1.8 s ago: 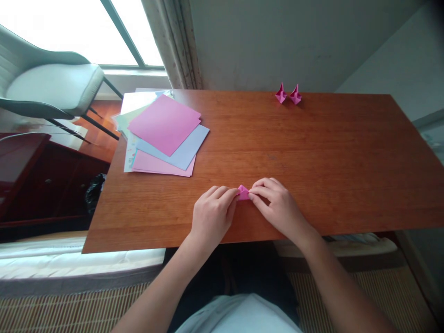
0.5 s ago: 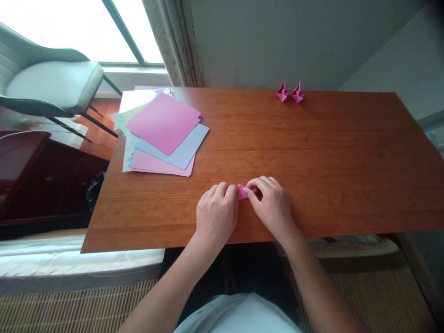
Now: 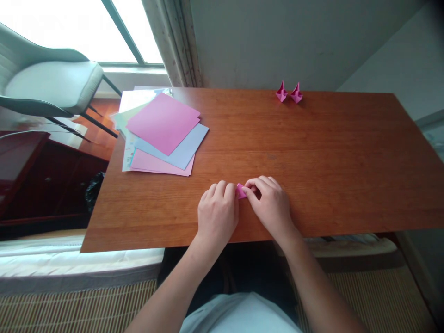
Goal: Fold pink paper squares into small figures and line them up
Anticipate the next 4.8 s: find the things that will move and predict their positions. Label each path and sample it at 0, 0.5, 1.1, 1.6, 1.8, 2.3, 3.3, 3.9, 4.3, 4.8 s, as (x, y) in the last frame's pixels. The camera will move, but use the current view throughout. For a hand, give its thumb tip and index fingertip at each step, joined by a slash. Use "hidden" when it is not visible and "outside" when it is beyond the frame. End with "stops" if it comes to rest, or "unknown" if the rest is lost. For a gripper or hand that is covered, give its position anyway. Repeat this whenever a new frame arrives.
left hand: (235, 192)/(233, 198) (234, 192)/(234, 196) (237, 193)/(235, 197) (238, 192)/(236, 197) (239, 192)/(236, 197) (239, 193)/(236, 196) (227, 198)/(227, 202) (228, 195)/(223, 205) (230, 194)/(225, 201) (228, 195)/(228, 198)

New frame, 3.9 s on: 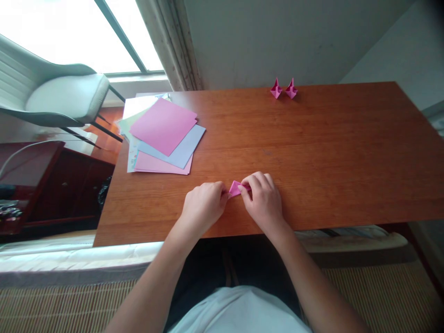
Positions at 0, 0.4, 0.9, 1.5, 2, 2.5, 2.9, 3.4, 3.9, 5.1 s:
left hand: (225, 191)/(221, 201) (227, 191)/(224, 197) (226, 192)/(226, 195) (224, 195)/(227, 191) (232, 198)/(234, 194) (234, 201)/(237, 203) (229, 198)/(236, 198) (227, 197)/(233, 196) (230, 198)/(235, 197) (232, 198)/(236, 200)
right hand: (240, 185)/(243, 189) (241, 185)/(243, 189) (239, 186)/(243, 190) (239, 192)/(244, 192) (245, 197)/(242, 197) (243, 199)/(238, 199) (243, 199)/(238, 196) (249, 196)/(239, 192) (249, 196)/(238, 191) (243, 197)/(237, 197)

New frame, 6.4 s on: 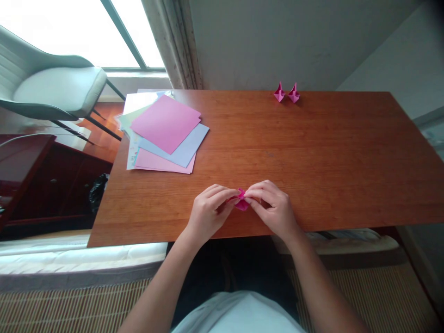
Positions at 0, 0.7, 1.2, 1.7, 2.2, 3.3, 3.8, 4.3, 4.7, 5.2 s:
folded pink origami paper: (242, 199) (241, 198) (242, 200) (241, 199) (245, 194) (243, 184) (241, 188) (240, 185) (241, 190) (240, 192)
left hand: (237, 200)/(242, 198) (235, 198)/(240, 199) (240, 202)/(244, 200) (236, 198)/(241, 200) (225, 193)/(228, 191) (217, 183)/(214, 181) (223, 190)/(225, 182) (211, 192)/(221, 179) (225, 190)/(231, 188) (234, 195)/(239, 194)
right hand: (248, 198)/(244, 199) (247, 199)/(245, 201) (247, 198)/(245, 201) (248, 198)/(245, 201) (261, 191)/(261, 193) (273, 185)/(271, 187) (259, 189)/(259, 189) (265, 195)/(260, 185) (259, 188)/(256, 182) (249, 194)/(245, 191)

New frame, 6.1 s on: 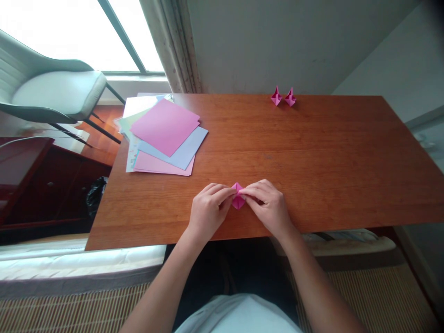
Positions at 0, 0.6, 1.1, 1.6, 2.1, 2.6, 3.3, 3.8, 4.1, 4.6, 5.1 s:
folded pink origami paper: (238, 195) (241, 199) (242, 197) (244, 196) (240, 201) (243, 195) (245, 195) (244, 188) (242, 188) (246, 189) (240, 192)
left hand: (233, 195)/(239, 195) (234, 196)/(237, 195) (237, 195)/(241, 195) (239, 197)/(243, 196) (235, 197)/(235, 192) (242, 202)/(243, 196) (240, 200)/(240, 206) (234, 190)/(237, 199) (235, 191)/(234, 204) (234, 194)/(234, 182) (233, 200)/(239, 184)
right hand: (244, 194)/(238, 195) (251, 195)/(246, 193) (251, 197)/(244, 199) (253, 197)/(247, 197) (249, 206)/(242, 198) (249, 198)/(247, 197) (246, 198)/(246, 196) (246, 197)/(244, 182) (241, 198)/(240, 181) (248, 191)/(245, 183) (243, 195)/(236, 186)

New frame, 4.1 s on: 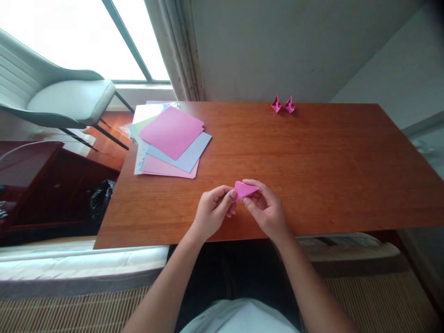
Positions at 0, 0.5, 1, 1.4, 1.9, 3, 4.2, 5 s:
folded pink origami paper: (244, 190) (248, 191) (242, 193) (231, 193) (230, 197) (223, 194) (225, 193) (235, 195)
left hand: (238, 192)/(237, 205) (237, 196)/(237, 184) (235, 201)/(242, 186) (231, 196)/(234, 189) (230, 198)/(234, 191) (227, 194)/(232, 182) (224, 201)/(230, 174) (232, 201)/(240, 186)
right hand: (244, 200)/(242, 183) (250, 193)/(247, 186) (245, 197)/(238, 188) (241, 200)/(233, 194) (240, 204)/(232, 197) (234, 211)/(230, 203) (268, 193)/(260, 208) (246, 202)/(234, 190)

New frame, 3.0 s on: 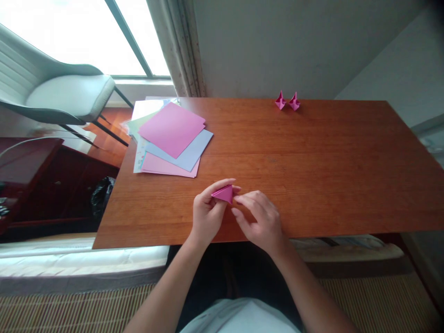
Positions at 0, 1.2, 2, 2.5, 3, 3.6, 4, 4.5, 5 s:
folded pink origami paper: (225, 194) (228, 194) (238, 195) (243, 196) (245, 196) (245, 197) (247, 192) (245, 191) (240, 188)
left hand: (229, 194)/(234, 182) (226, 201)/(233, 174) (234, 201)/(243, 187) (241, 199)/(244, 186) (243, 203)/(247, 189) (240, 203)/(248, 187) (244, 199)/(245, 192) (241, 197)/(244, 192) (242, 196)/(244, 196)
right hand: (237, 212)/(232, 204) (273, 196)/(264, 210) (248, 203)/(236, 191) (255, 200)/(246, 193) (253, 199)/(247, 194) (253, 199)/(246, 193) (251, 198)/(249, 188) (252, 201)/(247, 193) (244, 204)/(236, 197)

